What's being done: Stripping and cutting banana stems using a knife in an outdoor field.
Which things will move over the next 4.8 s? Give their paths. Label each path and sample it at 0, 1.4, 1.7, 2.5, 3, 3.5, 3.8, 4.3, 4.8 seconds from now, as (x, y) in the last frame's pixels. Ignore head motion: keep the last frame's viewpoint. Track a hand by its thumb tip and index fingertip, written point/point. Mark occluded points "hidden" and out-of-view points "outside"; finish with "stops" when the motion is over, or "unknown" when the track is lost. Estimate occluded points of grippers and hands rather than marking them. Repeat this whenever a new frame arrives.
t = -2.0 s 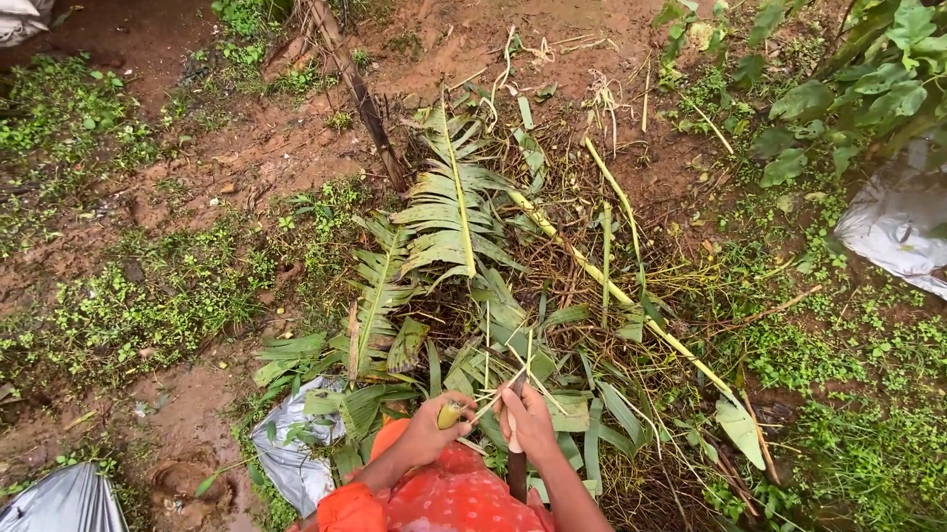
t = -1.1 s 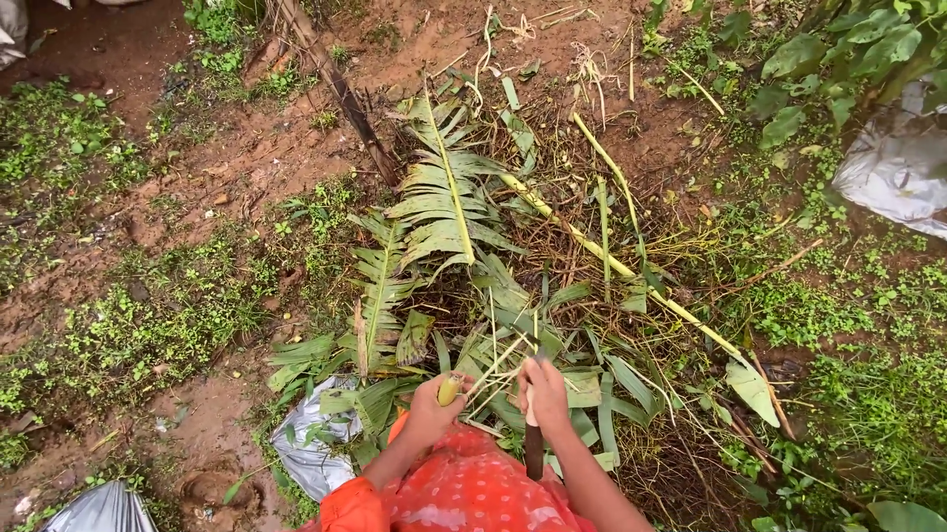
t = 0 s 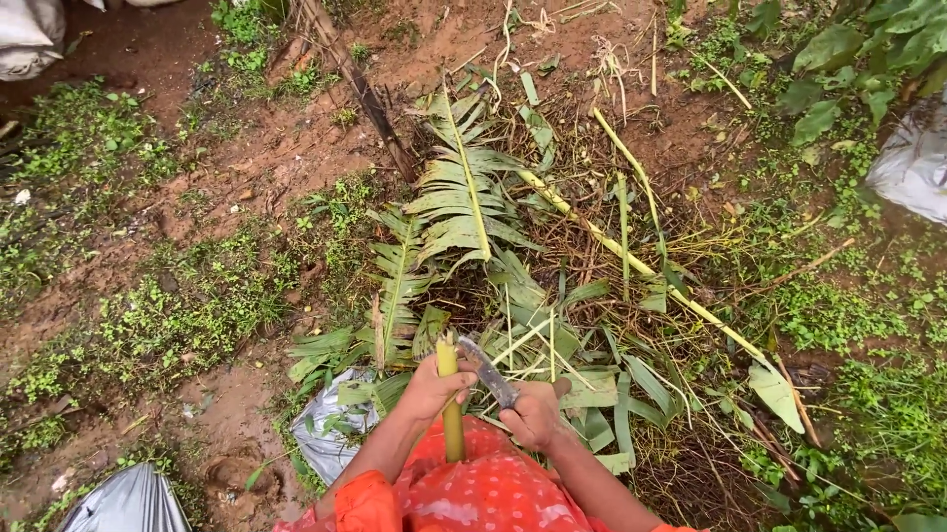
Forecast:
knife with wooden handle: (500, 387) (572, 389) (895, 242) (422, 302) (513, 387) (518, 388) (515, 382) (445, 353) (436, 319)
thick green banana stem piece: (450, 393) (453, 393) (389, 348) (400, 398) (448, 396) (450, 394) (454, 377) (390, 348) (385, 310)
thin pale banana stem strip: hidden (522, 369) (846, 141) (347, 296) (476, 383) (464, 315) (442, 304) (388, 283) (394, 231)
left hand: (477, 378)/(471, 358) (476, 367)/(475, 359) (410, 335)/(396, 327) (423, 382)/(421, 383) (470, 390)/(469, 388) (476, 388)/(476, 387) (478, 372)/(475, 371) (414, 342)/(410, 341) (405, 290)/(402, 292)
right hand: (503, 409)/(520, 422) (553, 357)/(549, 362) (912, 187)/(891, 184) (398, 330)/(384, 327) (486, 383)/(470, 379) (486, 385)/(482, 387) (486, 385)/(487, 387) (420, 360)/(424, 357) (415, 319)/(425, 312)

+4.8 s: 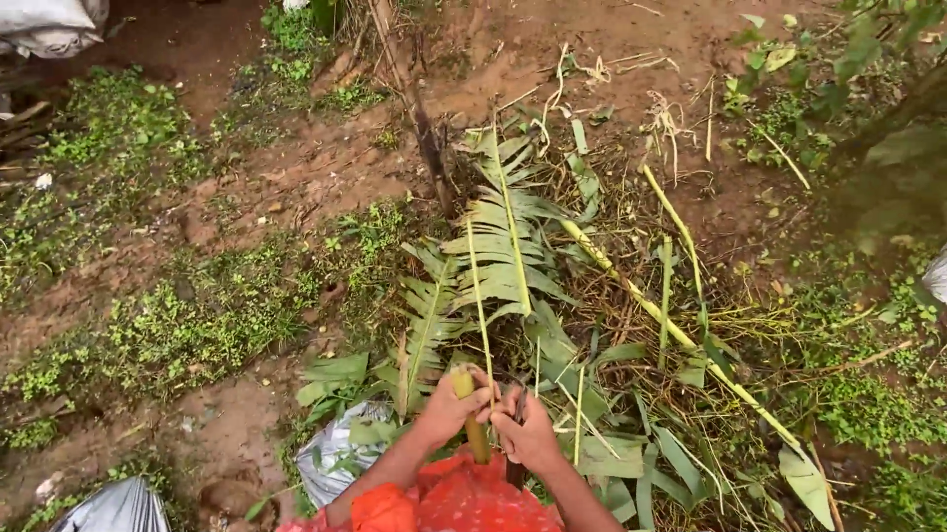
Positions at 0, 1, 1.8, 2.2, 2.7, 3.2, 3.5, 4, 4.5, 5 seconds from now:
knife with wooden handle: (519, 421) (571, 466) (629, 473) (664, 447) (639, 463) (672, 414) (641, 442) (620, 458) (601, 483) (710, 409)
thick green banana stem piece: (471, 411) (524, 465) (558, 455) (581, 459) (569, 485) (537, 509) (533, 504) (551, 500) (537, 503) outside
thin pale banana stem strip: (482, 318) (538, 364) (589, 361) (624, 369) (666, 394) (622, 431) (619, 438) (594, 463) (568, 454) (576, 485)
left hand: (495, 392)/(490, 392) (547, 443)/(550, 437) (578, 434)/(578, 426) (607, 439)/(609, 427) (605, 480)/(606, 456) (568, 507)/(575, 483) (561, 501)/(573, 483) (580, 481)/(582, 465) (554, 483)/(553, 457) (563, 511)/(577, 484)
right hand: (495, 417)/(509, 412) (546, 458)/(543, 451) (620, 461)/(600, 444) (670, 485)/(630, 470) (667, 521)/(641, 510) (652, 453)/(647, 453) (611, 455)/(610, 452) (596, 480)/(595, 478) outside/(604, 528) (706, 444)/(691, 459)

